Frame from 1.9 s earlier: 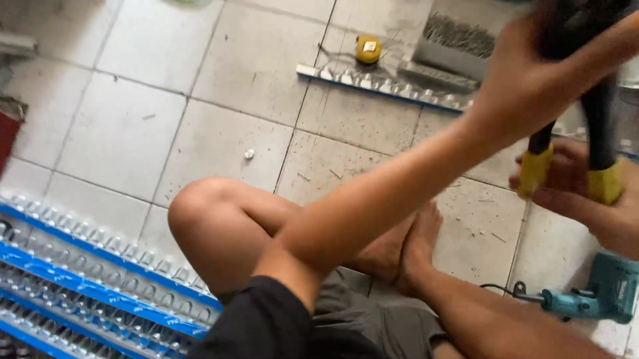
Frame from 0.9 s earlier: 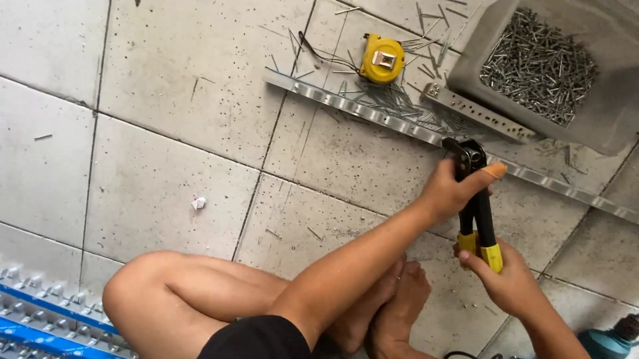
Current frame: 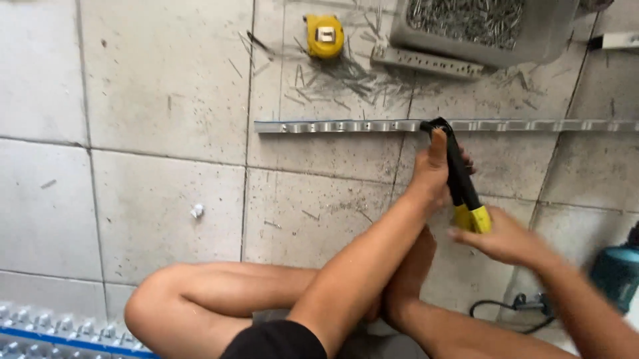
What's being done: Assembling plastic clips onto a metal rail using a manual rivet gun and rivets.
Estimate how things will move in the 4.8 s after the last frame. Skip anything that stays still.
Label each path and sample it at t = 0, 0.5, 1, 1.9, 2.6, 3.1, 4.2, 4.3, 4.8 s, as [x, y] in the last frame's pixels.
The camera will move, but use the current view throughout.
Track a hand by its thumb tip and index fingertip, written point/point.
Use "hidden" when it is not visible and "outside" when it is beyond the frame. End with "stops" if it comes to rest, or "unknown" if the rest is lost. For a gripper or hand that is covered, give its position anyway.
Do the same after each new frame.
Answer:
black rivet gun with yellow grips: [457, 175] [455, 181] [456, 183] [480, 177] [489, 230] [495, 244] [445, 190] [445, 187] [450, 181]
metal rail with clips and blue film: [474, 126] [490, 131] [491, 131] [470, 144] [470, 144] [470, 144] [470, 144] [470, 144] [460, 146]
left hand: [437, 127]/[460, 152] [438, 148]/[457, 164] [435, 148]/[458, 163] [491, 207]/[471, 175] [498, 266]/[459, 233] [481, 275]/[463, 241] [450, 145]/[447, 165] [446, 145]/[444, 164] [430, 140]/[441, 150]
right hand: [451, 236]/[468, 235] [444, 238]/[455, 233] [447, 236]/[458, 235] [500, 53]/[491, 44] [471, 110]/[467, 107] [491, 203]/[486, 201] [434, 236]/[443, 222] [440, 236]/[451, 224] [449, 228]/[466, 228]

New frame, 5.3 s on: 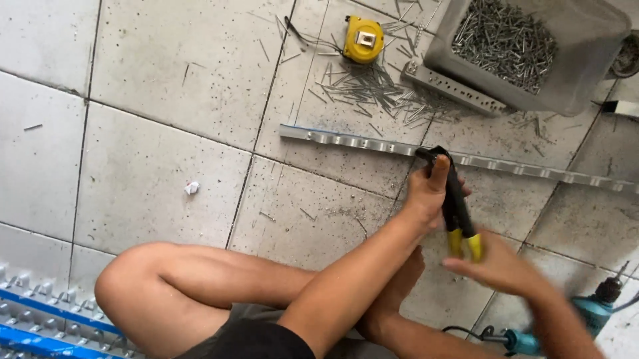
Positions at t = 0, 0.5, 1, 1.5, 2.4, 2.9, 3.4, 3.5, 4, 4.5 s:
black rivet gun with yellow grips: [454, 199] [454, 195] [455, 198] [443, 188] [494, 266] [494, 253] [507, 252] [505, 250] [488, 263] [464, 182]
metal rail with clips and blue film: [484, 164] [493, 158] [503, 162] [509, 176] [511, 169] stops
left hand: [442, 161]/[452, 175] [437, 148]/[452, 172] [435, 146]/[454, 170] [432, 145]/[443, 166] [503, 309]/[499, 256] [503, 288]/[486, 247] [514, 285]/[487, 246] [508, 283]/[493, 246] [481, 288]/[470, 252] [493, 163]/[480, 164]
right hand: [447, 262]/[459, 253] [457, 256]/[466, 247] [453, 257]/[467, 267] [436, 228]/[447, 237] [444, 164]/[452, 141] [507, 38]/[504, 7] [529, 126]/[537, 116] [523, 194]/[527, 186] [494, 240]/[497, 238] [444, 251]/[441, 228]

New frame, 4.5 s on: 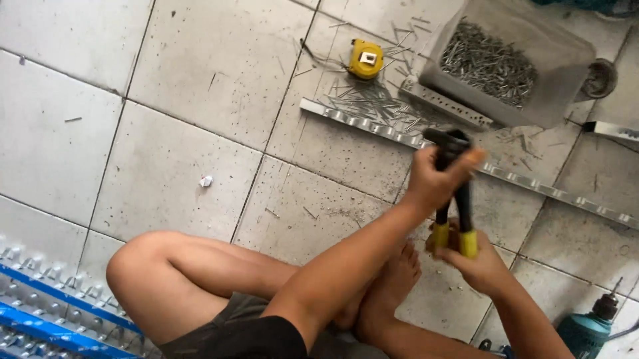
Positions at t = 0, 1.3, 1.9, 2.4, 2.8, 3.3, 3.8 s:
black rivet gun with yellow grips: [456, 184] [439, 190] [443, 202] [446, 195] [439, 190] [470, 178] [460, 226]
metal rail with clips and blue film: [484, 168] [478, 167] [490, 172] [498, 161] [500, 177] [517, 169] [499, 166]
left hand: [478, 159]/[468, 163] [444, 147]/[446, 170] [438, 161]/[441, 181] [435, 149]/[445, 173] [433, 148]/[444, 172] [479, 204]/[476, 171] [467, 256]/[460, 221]
right hand: [440, 255]/[437, 234] [420, 249]/[439, 247] [447, 270]/[465, 276] [453, 261]/[465, 263] [423, 238]/[436, 240] [514, 211]/[499, 226] [455, 174]/[465, 149]

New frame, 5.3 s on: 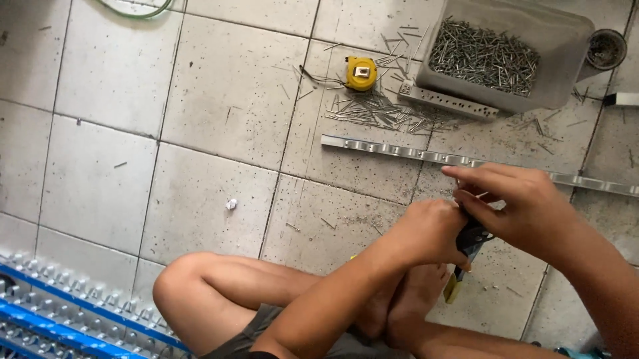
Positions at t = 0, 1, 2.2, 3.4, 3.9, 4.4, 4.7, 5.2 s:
black rivet gun with yellow grips: [469, 242] [437, 197] [447, 189] [446, 191] [446, 189] [429, 160] [444, 218] [461, 227]
metal rail with clips and blue film: [477, 164] [477, 164] [494, 165] [504, 162] [507, 164] [446, 143] stops
left hand: [459, 269]/[459, 228] [382, 183]/[376, 162] [425, 144]/[442, 167] [420, 152]/[445, 167] [426, 151]/[450, 170] [440, 188]/[430, 166] [452, 244]/[437, 216] [455, 255]/[442, 223]
right hand: [466, 204]/[444, 172] [439, 249]/[438, 237] [492, 205]/[489, 207] [443, 240]/[458, 243] [445, 235]/[455, 238] [495, 110]/[501, 103] [477, 75]/[472, 62] [449, 150]/[448, 137]

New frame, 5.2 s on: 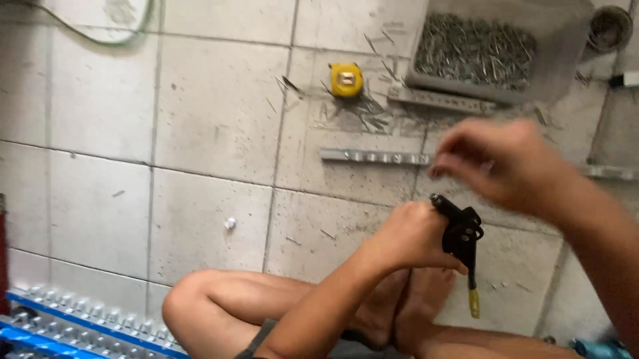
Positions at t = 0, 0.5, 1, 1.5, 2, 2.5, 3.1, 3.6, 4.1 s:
black rivet gun with yellow grips: [463, 241] [475, 256] [464, 247] [420, 194] [407, 185] [417, 179] [421, 186] stops
metal rail with clips and blue film: [419, 160] [419, 160] [419, 160] [419, 160] [432, 172] [468, 167] [481, 162] [488, 156] [494, 156]
left hand: [458, 271]/[443, 237] [456, 279]/[448, 250] [468, 295]/[445, 251] [364, 172]/[347, 159] [368, 160]/[364, 146] [395, 152]/[404, 168] [388, 150]/[427, 170] [384, 149]/[425, 166] [392, 158]/[430, 167]
right hand: [441, 168]/[439, 156] [456, 207]/[456, 200] [461, 222]/[450, 206] [414, 244]/[432, 244] [423, 206]/[434, 222] [433, 220]/[445, 223] [427, 232]/[437, 229] [431, 233]/[442, 228] [435, 231]/[445, 234]

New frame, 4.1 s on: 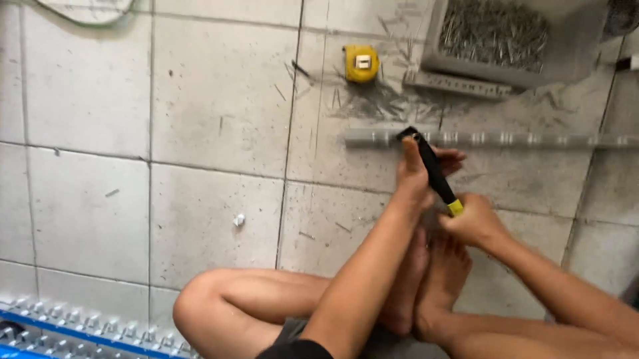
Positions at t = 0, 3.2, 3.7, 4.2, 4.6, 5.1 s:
black rivet gun with yellow grips: [434, 172] hidden hidden [487, 248] [473, 250] [471, 258]
metal rail with clips and blue film: hidden outside outside outside [559, 86] [477, 155]
left hand: [404, 145]/[442, 153] outside outside outside [345, 93]/[348, 83] [293, 152]/[299, 147]

